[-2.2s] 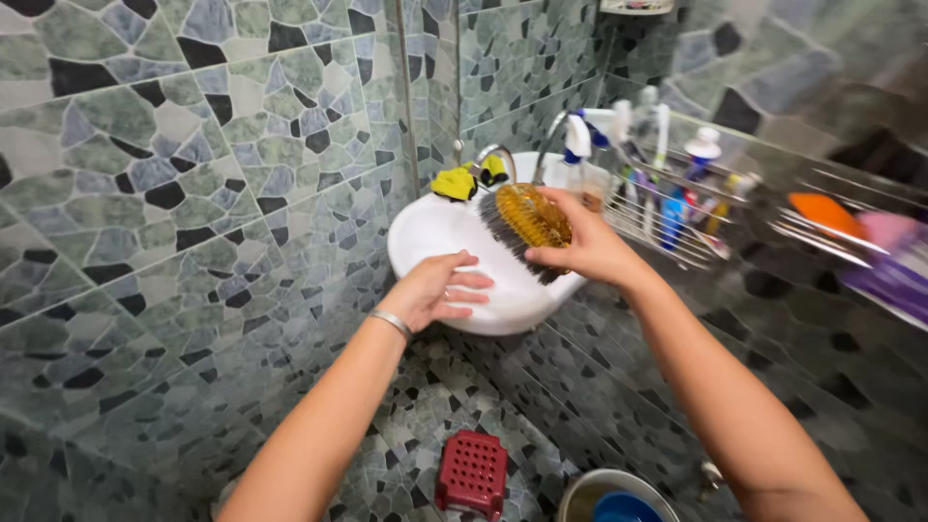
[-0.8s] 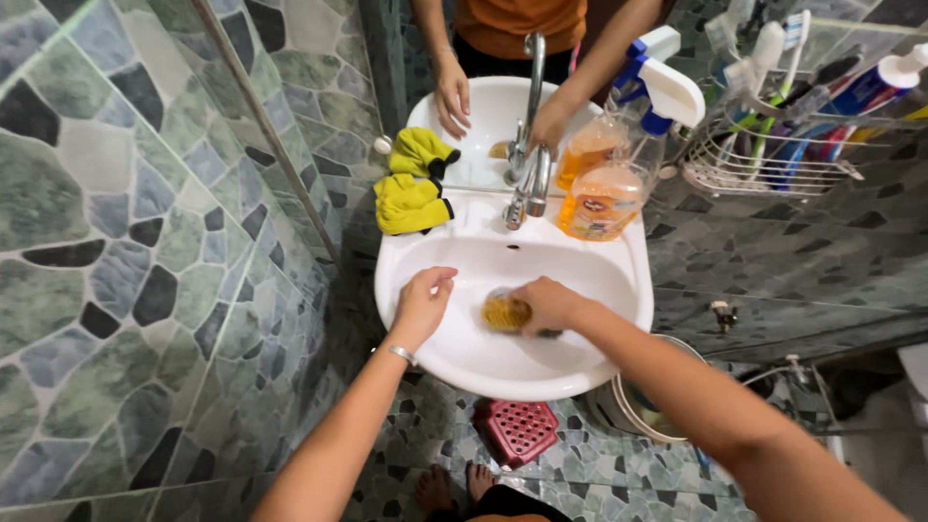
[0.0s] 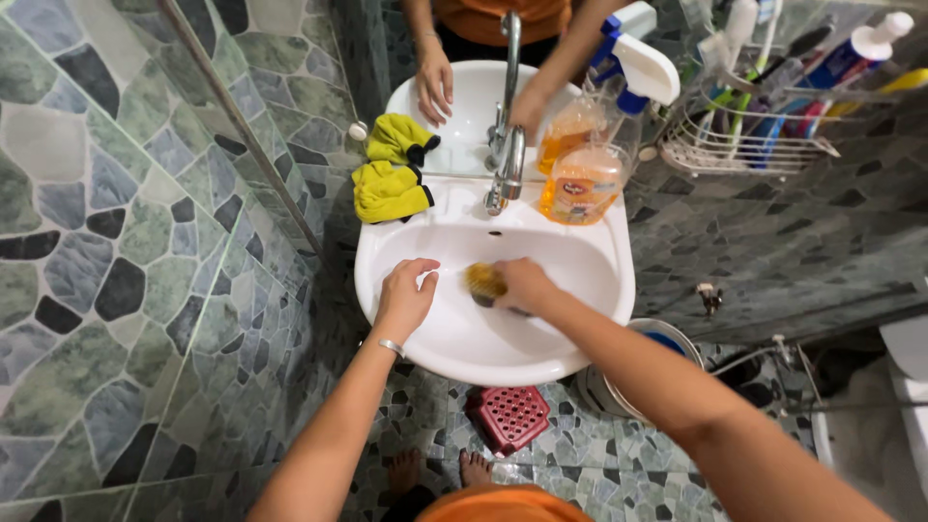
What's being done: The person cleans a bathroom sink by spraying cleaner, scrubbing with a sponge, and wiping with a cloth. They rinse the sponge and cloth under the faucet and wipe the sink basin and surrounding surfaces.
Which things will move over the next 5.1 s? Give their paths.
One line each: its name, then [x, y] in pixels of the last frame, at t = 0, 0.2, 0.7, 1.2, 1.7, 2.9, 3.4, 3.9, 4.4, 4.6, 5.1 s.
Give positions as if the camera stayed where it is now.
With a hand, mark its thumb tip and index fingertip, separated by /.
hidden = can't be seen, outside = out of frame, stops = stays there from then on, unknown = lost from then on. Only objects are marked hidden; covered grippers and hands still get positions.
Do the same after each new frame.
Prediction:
yellow scrub brush: [496, 287] [517, 315] [535, 310] [530, 304] [518, 291] [476, 290] [472, 290] [489, 318] [491, 314] [488, 271] [466, 278]
left hand: [433, 278]/[436, 268] [430, 279]/[434, 269] [432, 280]/[437, 273] [440, 288]/[443, 280] [466, 294]/[473, 268] [457, 276]/[457, 280] [451, 279]/[450, 282] [463, 300]/[466, 297] [463, 299]/[465, 296] [464, 274]/[464, 274] [448, 267]/[446, 272]
right hand: [497, 307]/[497, 277] [525, 335]/[509, 306] [541, 328]/[521, 295] [537, 327]/[519, 299] [525, 311]/[519, 287] [485, 309]/[480, 288] [489, 306]/[479, 281] [519, 334]/[506, 311] [515, 324]/[506, 303] [501, 287]/[494, 265] [482, 291]/[472, 270]

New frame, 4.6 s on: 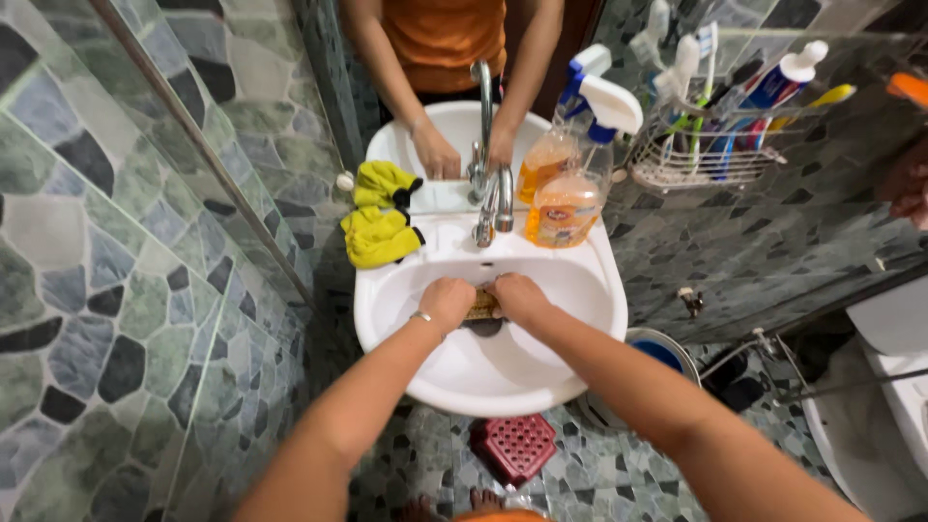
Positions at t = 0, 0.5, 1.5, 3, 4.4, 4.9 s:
yellow scrub brush: [484, 302] [463, 311] [509, 309] [509, 283] [494, 286] [501, 301]
left hand: [461, 307]/[461, 307] [445, 303]/[443, 307] [491, 314]/[492, 318] [455, 303]/[466, 280] [440, 306]/[450, 287] [442, 305]/[451, 288]
right hand: [498, 316]/[489, 295] [481, 322]/[468, 302] [516, 312]/[511, 303] [512, 306]/[506, 266] [504, 306]/[490, 269] [506, 314]/[493, 278]

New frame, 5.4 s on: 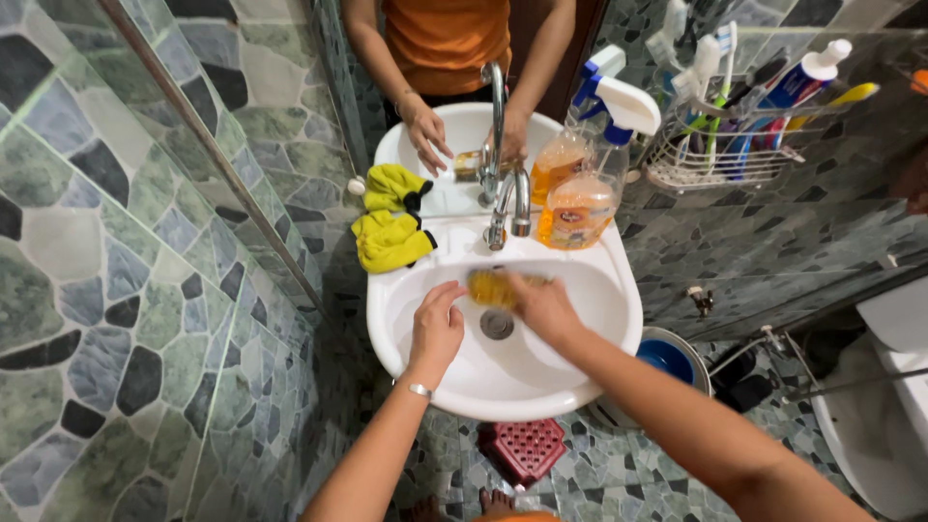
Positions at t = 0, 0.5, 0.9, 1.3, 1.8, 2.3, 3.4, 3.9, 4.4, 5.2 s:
yellow scrub brush: [505, 289] [509, 296] [519, 306] [513, 350] [514, 344] [514, 343] [528, 323] [555, 324] [559, 323] [495, 309]
left hand: [452, 308]/[464, 289] [454, 308]/[464, 288] [454, 311]/[462, 291] [493, 352]/[491, 340] [492, 333]/[493, 331] [496, 333]/[494, 333] [504, 321]/[503, 323] [474, 324]/[489, 316] [486, 325]/[494, 312] [438, 296]/[429, 273]
right hand: [512, 311]/[506, 280] [516, 313]/[501, 276] [527, 329]/[518, 294] [528, 368]/[514, 342] [527, 362]/[514, 339] [527, 359]/[514, 337] [540, 338]/[519, 313] [566, 341]/[547, 309] [572, 338]/[553, 306] [496, 329]/[497, 303]

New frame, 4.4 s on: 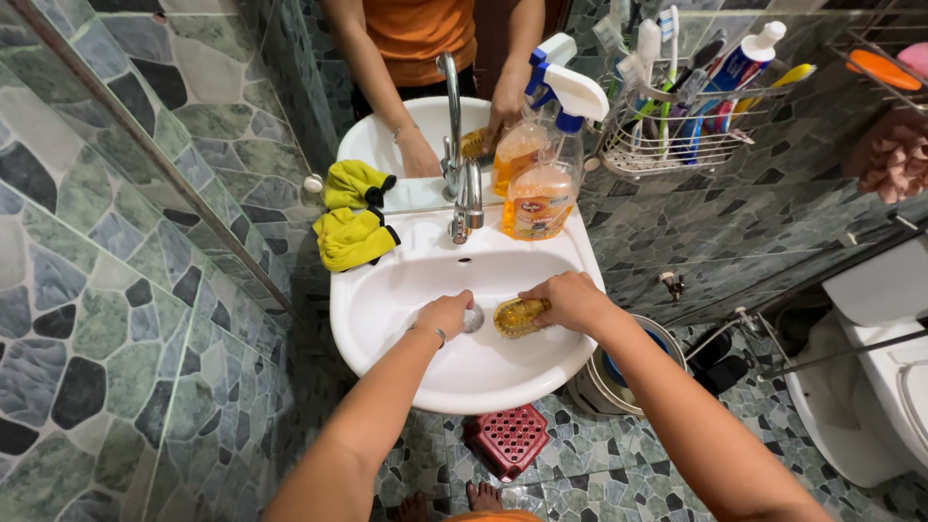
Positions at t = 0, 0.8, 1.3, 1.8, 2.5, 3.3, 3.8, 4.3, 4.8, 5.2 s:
yellow scrub brush: [528, 313] [468, 302] [479, 317] [476, 300] [450, 289] [453, 288] [477, 292] [470, 354] [507, 347] [521, 334]
left hand: [459, 319]/[467, 306] [406, 291]/[396, 268] [401, 294]/[394, 278] [380, 284]/[377, 273] [392, 290]/[386, 277] [398, 291]/[389, 276] [427, 309]/[425, 293] [406, 324]/[411, 325] [433, 312]/[438, 310] [448, 306]/[454, 303]
right hand: [541, 328]/[521, 297] [469, 322]/[469, 296] [480, 335]/[481, 306] [476, 316]/[466, 283] [467, 301]/[443, 282] [463, 291]/[439, 276] [489, 295]/[462, 290] [458, 367]/[472, 345] [498, 364]/[509, 337] [509, 354]/[520, 330]

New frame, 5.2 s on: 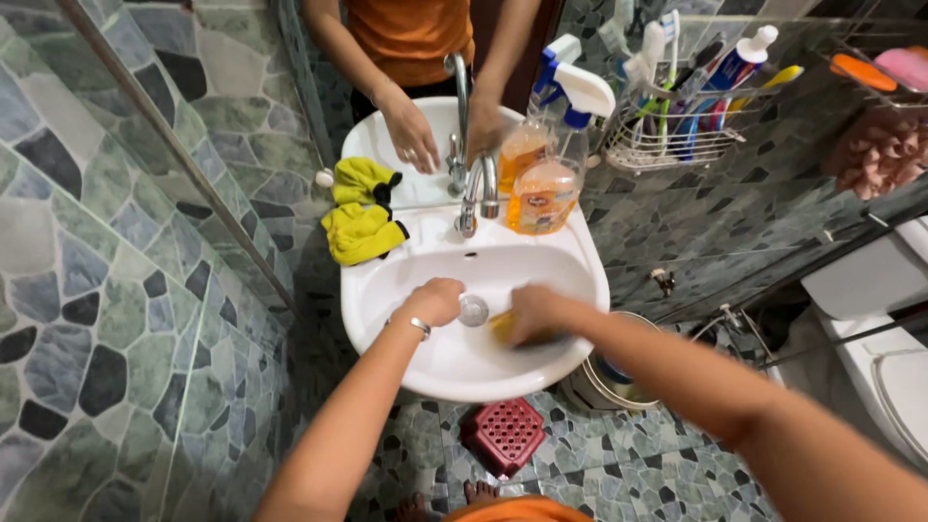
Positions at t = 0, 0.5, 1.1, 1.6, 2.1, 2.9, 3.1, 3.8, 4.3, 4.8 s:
yellow scrub brush: [525, 328] hidden hidden [464, 330] [467, 334] [464, 337] [463, 337] [480, 325] [496, 293] [469, 307]
left hand: [454, 301]/[459, 299] [555, 291]/[553, 284] [566, 293]/[578, 286] [554, 265]/[558, 268] [570, 298]/[585, 281] [583, 277]/[564, 281] [574, 282]/[554, 276] [502, 279]/[513, 287] [355, 378]/[345, 374] [347, 338]/[368, 355]
right hand: [514, 347]/[523, 325] [493, 350]/[495, 341] [484, 340]/[482, 330] [458, 351]/[466, 337] [460, 363]/[465, 348] [462, 370]/[464, 355] [462, 372]/[463, 356] [479, 326]/[478, 315] [494, 301]/[492, 281] [471, 326]/[464, 302]

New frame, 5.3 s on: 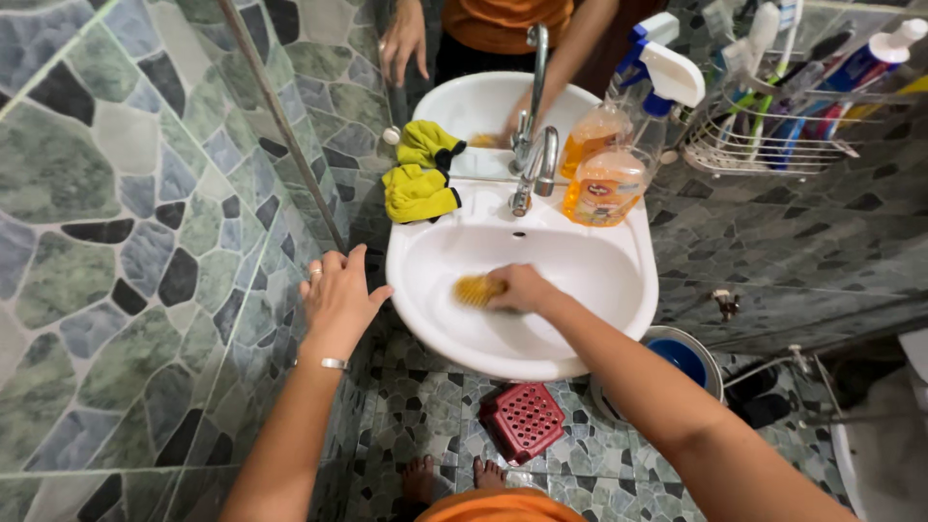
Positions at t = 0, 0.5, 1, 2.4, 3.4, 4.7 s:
yellow scrub brush: [487, 291] [476, 307] [493, 321] [536, 271] [509, 270] [526, 289]
left hand: [389, 292]/[364, 253] [445, 268]/[445, 249] [493, 268]/[502, 261] [481, 288]/[494, 284] [497, 245]/[492, 236] [529, 261]/[522, 262]
right hand: [493, 308]/[491, 283] [489, 320]/[480, 295] [497, 341]/[492, 310] [547, 280]/[520, 194] [501, 230]/[504, 224] [521, 204]/[513, 226]

